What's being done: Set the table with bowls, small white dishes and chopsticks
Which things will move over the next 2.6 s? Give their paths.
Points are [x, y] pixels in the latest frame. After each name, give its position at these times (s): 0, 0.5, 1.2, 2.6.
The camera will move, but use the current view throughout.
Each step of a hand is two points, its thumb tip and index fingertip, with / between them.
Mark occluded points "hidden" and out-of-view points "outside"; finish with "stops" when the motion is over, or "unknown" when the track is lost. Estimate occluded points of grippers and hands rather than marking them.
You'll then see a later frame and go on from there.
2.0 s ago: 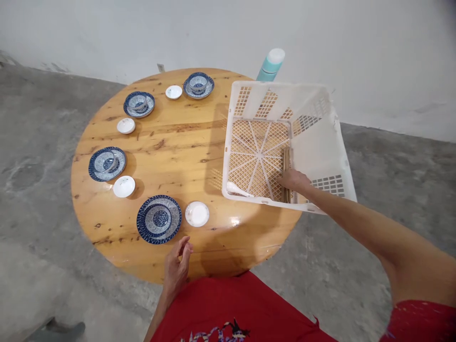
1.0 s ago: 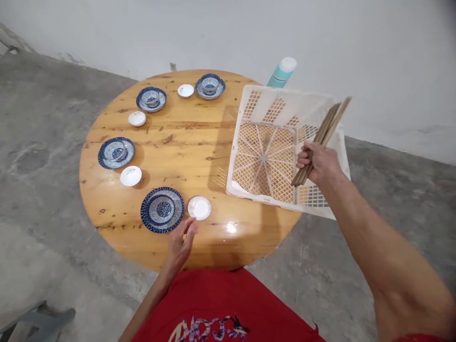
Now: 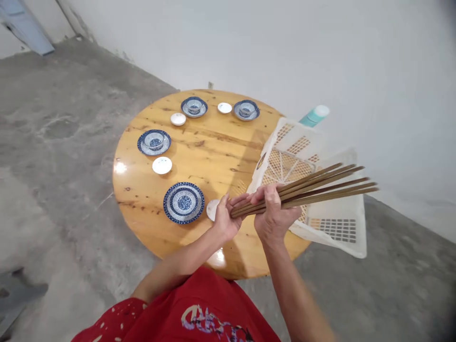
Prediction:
bundle of wooden chopsticks: [303, 192] [272, 204] [257, 202] [212, 210]
left hand: [230, 193]/[247, 195] [225, 198]/[235, 205] [232, 219]/[233, 225] [207, 228]/[207, 237]
right hand: [268, 184]/[267, 193] [244, 191]/[249, 208] [240, 190]/[242, 209] [216, 212]/[218, 214]

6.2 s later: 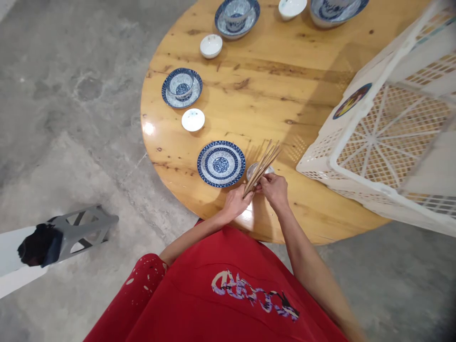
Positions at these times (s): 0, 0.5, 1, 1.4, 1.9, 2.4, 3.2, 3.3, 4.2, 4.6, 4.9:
bundle of wooden chopsticks: [260, 171] [263, 172] [263, 172] [264, 171] [266, 171] [264, 170] [241, 165] [235, 165] [233, 167] [231, 167] [236, 168]
left hand: [251, 193]/[250, 193] [252, 192]/[252, 194] [253, 192]/[253, 193] [254, 192]/[253, 193] [254, 193]/[253, 193] [253, 192]/[251, 192] [234, 189]/[235, 191] [229, 189]/[231, 191] [226, 190]/[227, 193] [228, 190]/[230, 193] [231, 187]/[238, 195]
right hand: [260, 180]/[255, 180] [262, 180]/[257, 182] [262, 179]/[257, 180] [263, 180]/[258, 180] [264, 181]/[260, 181] [265, 178]/[259, 180] [273, 174]/[273, 177] [268, 171]/[272, 177] [262, 169]/[265, 176] [262, 169]/[267, 176] [257, 167]/[256, 173]

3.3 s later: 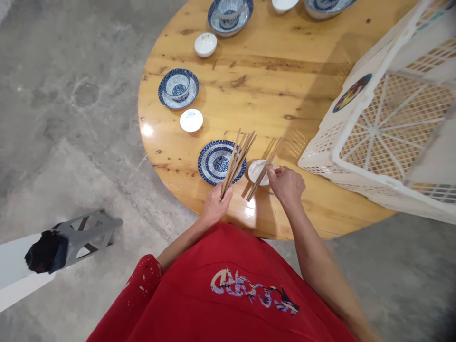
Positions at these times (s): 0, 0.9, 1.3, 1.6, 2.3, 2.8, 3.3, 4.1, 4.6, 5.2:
bundle of wooden chopsticks: [236, 164] [233, 167] [232, 167] [236, 167] [232, 175] [231, 207] [219, 235] [197, 178] [200, 175] [160, 143]
pair of wooden chopsticks: hidden hidden hidden hidden hidden hidden hidden [201, 181] [202, 179] [185, 143]
left hand: [231, 188]/[232, 190] [227, 190]/[229, 192] [230, 190]/[232, 193] [233, 187]/[240, 194] [228, 196]/[232, 202] [231, 223]/[230, 227] [221, 249]/[223, 255] [183, 196]/[185, 201] [183, 189]/[182, 197] [160, 157]/[162, 168]
right hand: [269, 169]/[273, 174] [263, 167]/[267, 173] [263, 167]/[268, 173] [258, 165]/[257, 171] [238, 176]/[240, 180] [241, 205]/[246, 209] [233, 235]/[235, 228] [197, 179]/[201, 184] [201, 176]/[206, 183] [192, 135]/[196, 144]

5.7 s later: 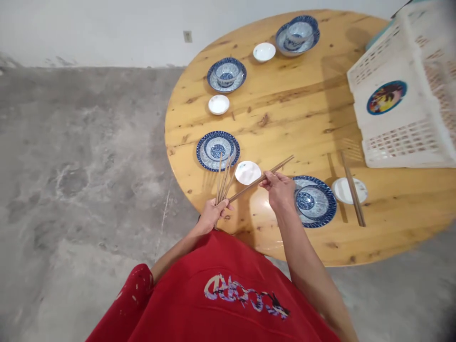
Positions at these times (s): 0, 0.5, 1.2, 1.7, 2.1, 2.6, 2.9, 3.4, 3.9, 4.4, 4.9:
bundle of wooden chopsticks: [224, 184] [221, 176] [227, 178] [225, 179] [219, 179] [224, 178] [231, 189] [260, 226] [259, 255] [249, 253] [184, 220]
pair of wooden chopsticks: [260, 179] [251, 172] [248, 173] [247, 172] stops
pair of wooden chopsticks: hidden hidden hidden hidden hidden hidden hidden hidden [279, 255] [273, 253] [202, 217]
left hand: [231, 199]/[231, 209] [227, 194]/[228, 201] [228, 195]/[230, 202] [229, 195]/[228, 201] [220, 195]/[219, 200] [218, 194]/[227, 201] [227, 210]/[235, 217] [256, 250]/[257, 251] [256, 282]/[258, 274] [240, 271]/[237, 273] [179, 240]/[186, 241]
right hand: [263, 169]/[267, 176] [258, 159]/[262, 162] [257, 157]/[260, 161] [257, 156]/[260, 160] [270, 173]/[271, 176] [249, 206]/[249, 206] [243, 198]/[239, 198] [264, 236]/[261, 238] [271, 269]/[268, 262] [276, 268]/[270, 259] [192, 226]/[196, 220]

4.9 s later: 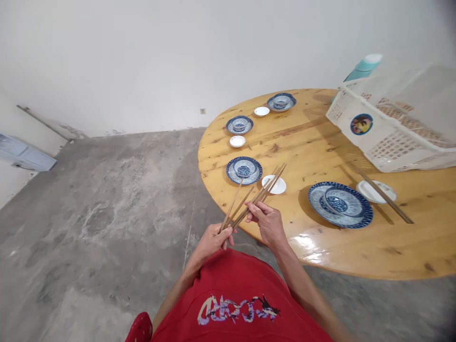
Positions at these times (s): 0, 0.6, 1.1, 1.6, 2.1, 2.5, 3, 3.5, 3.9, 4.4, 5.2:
bundle of wooden chopsticks: [235, 209] [192, 205] [192, 188] [197, 155] [208, 140] [218, 128] [225, 131] [227, 132] [227, 133] [215, 129] [224, 129]
pair of wooden chopsticks: [252, 204] [200, 200] [201, 183] [219, 154] [229, 144] [235, 135] [241, 137] stops
left hand: [233, 228]/[236, 236] [187, 220]/[193, 228] [188, 199]/[193, 209] [198, 161]/[196, 170] [209, 148]/[209, 151] [216, 138]/[214, 141] [222, 139]/[222, 141] [223, 141]/[223, 143] [224, 140]/[222, 144] [211, 133]/[211, 139] [219, 135]/[218, 140]
right hand: [248, 204]/[246, 209] [194, 199]/[199, 202] [197, 180]/[201, 185] [219, 149]/[220, 156] [232, 141]/[235, 146] [244, 133]/[247, 135] [252, 137]/[254, 138] [252, 138]/[254, 139] [253, 138]/[253, 139] [240, 136]/[241, 139] [216, 144]/[218, 149]

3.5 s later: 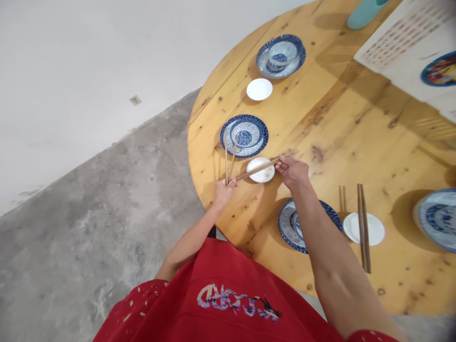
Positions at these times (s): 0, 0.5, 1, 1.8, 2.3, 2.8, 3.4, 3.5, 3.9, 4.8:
bundle of wooden chopsticks: [230, 161] [231, 164] [214, 173] [223, 160] [233, 160] [230, 160] [226, 163] [222, 162] [235, 179] [249, 232]
left hand: [234, 180]/[237, 186] [234, 178]/[236, 185] [216, 188]/[221, 196] [224, 177]/[225, 184] [237, 180]/[238, 180] [235, 179]/[236, 180] [233, 179]/[232, 180] [228, 178]/[228, 180] [235, 199]/[240, 208] [250, 258]/[251, 264]
right hand: [278, 156]/[284, 158] [280, 155]/[283, 158] [284, 182]/[283, 182] [244, 210]/[245, 209] [248, 209]/[247, 209] [250, 209]/[250, 210] [249, 208]/[249, 209] [250, 209]/[249, 209] [255, 209]/[251, 205] [257, 231]/[244, 225]

